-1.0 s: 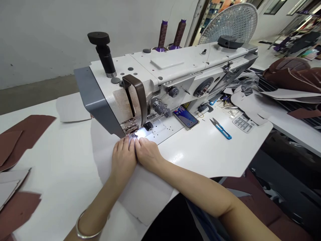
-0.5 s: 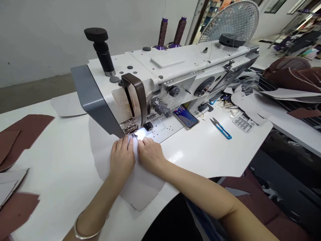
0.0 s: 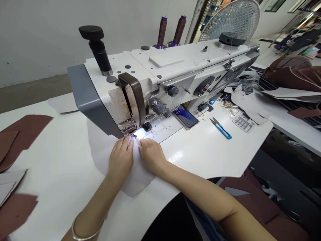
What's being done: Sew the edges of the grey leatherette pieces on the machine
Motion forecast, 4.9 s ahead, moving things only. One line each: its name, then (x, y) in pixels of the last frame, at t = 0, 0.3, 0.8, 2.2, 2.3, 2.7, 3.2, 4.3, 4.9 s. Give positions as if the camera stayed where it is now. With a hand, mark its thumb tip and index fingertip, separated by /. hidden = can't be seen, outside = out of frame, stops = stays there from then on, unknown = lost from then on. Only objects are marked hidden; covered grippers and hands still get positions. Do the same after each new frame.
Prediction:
grey leatherette piece: (120, 154) (119, 152) (115, 151) (107, 140) (107, 139) (105, 138) (103, 137) (101, 120) (93, 121)
left hand: (129, 148)/(133, 141) (129, 149)/(136, 140) (130, 148)/(136, 141) (129, 147)/(134, 140) (129, 147)/(134, 140) (131, 148)/(135, 146) (131, 148)/(133, 143) (127, 147)/(131, 140) (116, 146)/(115, 135)
right hand: (142, 146)/(141, 146) (142, 147)/(141, 148) (140, 148)/(138, 148) (139, 147)/(136, 147) (139, 147)/(136, 148) (138, 147)/(137, 150) (137, 147)/(135, 146) (135, 146)/(133, 143) (132, 149)/(134, 150)

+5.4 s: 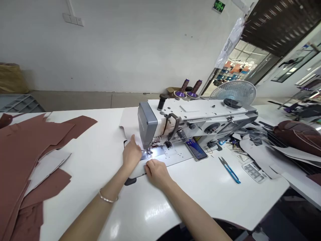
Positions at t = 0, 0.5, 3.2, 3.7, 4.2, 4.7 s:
grey leatherette piece: hidden hidden (113, 164) (115, 176) (115, 177) (116, 171)
left hand: (138, 145)/(135, 136) (138, 139)/(138, 138) (130, 187)/(131, 183) (148, 163)/(151, 162) (147, 163)/(152, 156) (144, 163)/(154, 158)
right hand: (147, 165)/(149, 168) (147, 167)/(148, 171) (156, 172)/(151, 168) (158, 165)/(156, 165) (159, 164)/(157, 165) (158, 166)/(155, 164)

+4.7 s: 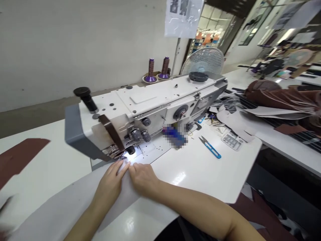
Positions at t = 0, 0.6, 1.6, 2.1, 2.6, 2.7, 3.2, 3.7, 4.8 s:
grey leatherette piece: (73, 204) (40, 237) (43, 232) (45, 227) (46, 223) (44, 221) (48, 218) (50, 214) (56, 198)
left hand: (116, 176)/(129, 165) (117, 179)/(124, 165) (119, 179)/(127, 167) (119, 178)/(126, 168) (118, 174)/(125, 164) (118, 173)/(125, 164) (120, 171)/(124, 162) (120, 171)/(125, 163) (116, 172)/(119, 163)
right hand: (133, 173)/(130, 171) (134, 174)/(132, 177) (129, 173)/(131, 176) (132, 175)/(131, 177) (131, 172)/(131, 174) (131, 173)/(129, 174) (130, 171)/(128, 172) (129, 170)/(128, 172) (128, 166)/(128, 167)

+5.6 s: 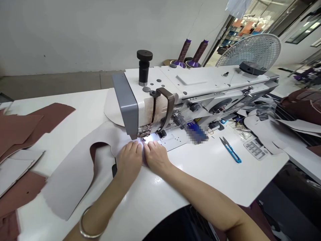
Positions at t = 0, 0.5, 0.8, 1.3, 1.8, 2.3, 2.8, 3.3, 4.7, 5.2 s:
grey leatherette piece: (93, 137) (96, 131) (97, 126) (95, 119) (92, 116) (91, 115) (89, 136) (91, 134) (89, 129) (91, 161)
left hand: (137, 150)/(140, 147) (140, 153)/(143, 146) (139, 152)/(143, 147) (137, 150)/(141, 146) (133, 149)/(140, 142) (135, 147)/(138, 139) (132, 149)/(137, 149) (135, 147)/(141, 144) (117, 140)/(124, 137) unknown

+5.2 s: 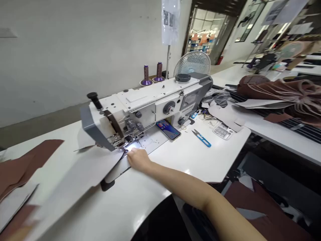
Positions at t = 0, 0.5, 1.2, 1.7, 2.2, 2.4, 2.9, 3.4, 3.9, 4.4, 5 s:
grey leatherette piece: (78, 179) (131, 209) (129, 203) (128, 202) (128, 203) (128, 202) (128, 199) (127, 197) (127, 195) (126, 191) (122, 184)

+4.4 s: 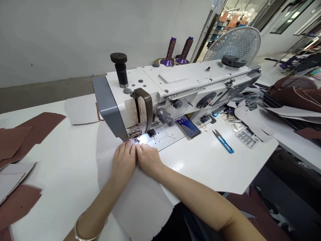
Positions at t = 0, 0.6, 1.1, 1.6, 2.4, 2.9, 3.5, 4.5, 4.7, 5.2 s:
grey leatherette piece: (136, 186) (132, 177) (125, 162) (120, 155) (119, 155) (116, 151) (111, 145) (109, 138) (107, 134) (109, 122)

